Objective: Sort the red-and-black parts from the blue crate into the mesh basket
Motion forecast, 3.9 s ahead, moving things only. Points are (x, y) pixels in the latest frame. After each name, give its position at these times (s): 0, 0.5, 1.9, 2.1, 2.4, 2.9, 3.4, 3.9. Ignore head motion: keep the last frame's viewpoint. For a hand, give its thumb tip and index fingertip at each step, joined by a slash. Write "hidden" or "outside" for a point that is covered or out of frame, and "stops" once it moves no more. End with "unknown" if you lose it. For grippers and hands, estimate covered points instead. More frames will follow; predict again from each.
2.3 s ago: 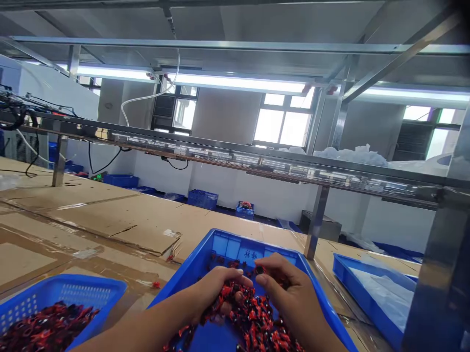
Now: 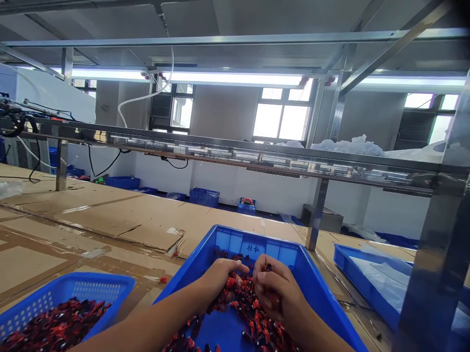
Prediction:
small bunch of red-and-black parts: (269, 272) hidden (263, 291) (264, 291) (266, 290) (268, 290) (268, 287) hidden
left hand: (243, 260)/(247, 274) (245, 258)/(249, 275) (243, 259)/(246, 283) stops
right hand: (254, 271)/(258, 279) (236, 292)/(227, 275) (253, 262)/(246, 276) (247, 266)/(244, 279) (241, 272)/(240, 282) (253, 265)/(258, 279) (258, 260)/(255, 273) (235, 292)/(233, 281)

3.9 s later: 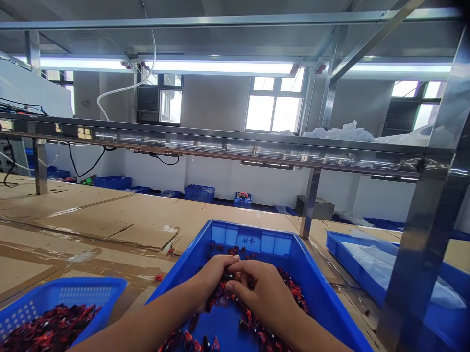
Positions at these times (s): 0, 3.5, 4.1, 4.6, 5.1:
handful of red-and-black parts: (226, 281) (221, 271) (216, 271) (220, 271) (220, 264)
left hand: (243, 259)/(243, 278) (226, 254)/(226, 264) (224, 246)/(222, 257) (226, 245)/(226, 258) (219, 232)/(225, 256)
right hand: (230, 286)/(228, 276) (221, 307)/(215, 298) (226, 282)/(215, 274) (234, 275)/(228, 268) (223, 286)/(222, 281)

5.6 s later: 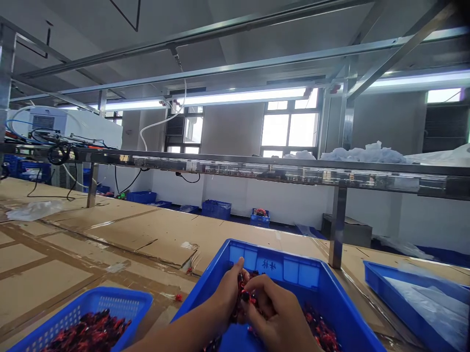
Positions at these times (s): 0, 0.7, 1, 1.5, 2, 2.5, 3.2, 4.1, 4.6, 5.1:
handful of red-and-black parts: (241, 290) (239, 293) (245, 293) (248, 295) (253, 298) (254, 306) (247, 297) (247, 300) (250, 296) (251, 298)
small bunch of red-and-black parts: hidden hidden (264, 293) (273, 294) hidden hidden (280, 297) (278, 296) (277, 296) (281, 294)
left hand: (243, 253)/(247, 281) (239, 264)/(245, 280) (246, 262)/(249, 285) (248, 257)/(257, 291) (250, 263)/(263, 289) (251, 261)/(267, 281) (241, 254)/(258, 273) (240, 252)/(262, 280) (248, 255)/(263, 289) (250, 255)/(263, 292)
right hand: (251, 303)/(249, 297) (240, 323)/(241, 317) (257, 276)/(259, 297) (262, 274)/(262, 286) (259, 275)/(261, 288) (254, 281)/(255, 294) (258, 318)/(254, 298) (248, 300)/(249, 297) (261, 270)/(269, 294) (269, 272)/(270, 285)

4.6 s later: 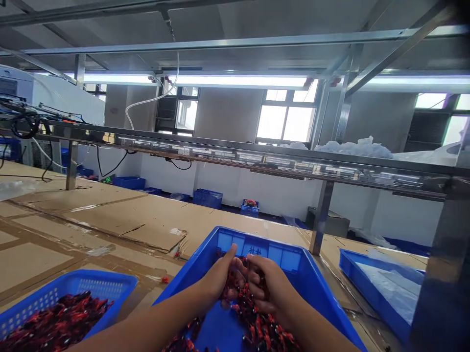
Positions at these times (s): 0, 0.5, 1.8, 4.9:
handful of red-and-black parts: (234, 279) (235, 281) (232, 284) (237, 295)
left hand: (235, 241)/(247, 272) (237, 242)/(247, 275) (238, 247)/(247, 276) (228, 253)/(251, 272)
right hand: (247, 255)/(252, 277) (253, 257)/(254, 269) (254, 257)/(252, 268) (238, 316)/(230, 290)

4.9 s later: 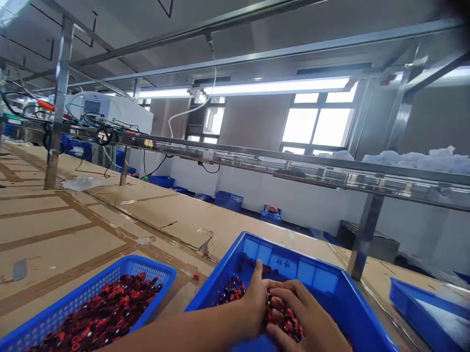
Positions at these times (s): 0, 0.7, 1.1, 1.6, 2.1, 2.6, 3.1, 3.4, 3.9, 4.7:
handful of red-and-black parts: (270, 307) (269, 299) (266, 299) (265, 295) (267, 292) (268, 298) (276, 285) (275, 279) (277, 279) (280, 286)
small bunch of red-and-black parts: hidden (290, 299) (297, 306) (300, 310) hidden hidden hidden hidden hidden hidden
left hand: (260, 261)/(285, 286) (266, 261)/(282, 287) (264, 256)/(278, 282) (265, 253)/(279, 277) (268, 263)/(277, 272) (270, 292)/(274, 273) (280, 297)/(280, 267) (290, 294)/(281, 279) (283, 288)/(280, 278) (285, 290)/(284, 288)
right hand: (274, 330)/(266, 300) (287, 290)/(286, 297) (294, 299)/(291, 301) (296, 302)/(294, 302) (282, 289)/(287, 299) (275, 311)/(269, 296) (283, 294)/(279, 290) (291, 283)/(286, 280) (288, 295)/(280, 281) (292, 291)/(286, 279)

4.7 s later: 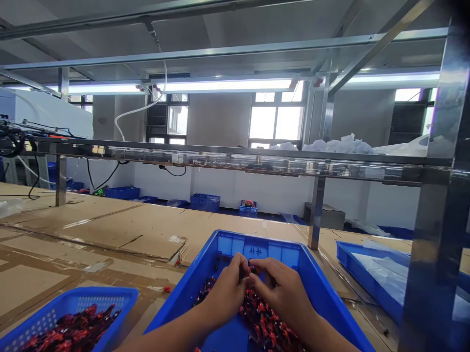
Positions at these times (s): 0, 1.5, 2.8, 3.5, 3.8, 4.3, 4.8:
small bunch of red-and-black parts: hidden hidden (281, 276) (271, 277) (273, 279) hidden hidden
left hand: (251, 277)/(249, 276) (252, 270)/(255, 261) (250, 277)/(260, 251) (253, 278)/(249, 243) (256, 282)/(251, 243) (257, 278)/(260, 256) (249, 266)/(253, 248)
right hand: (255, 276)/(249, 266) (257, 275)/(251, 263) (274, 259)/(273, 274) (254, 276)/(253, 272) (255, 280)/(251, 272) (258, 281)/(255, 271) (256, 290)/(253, 279)

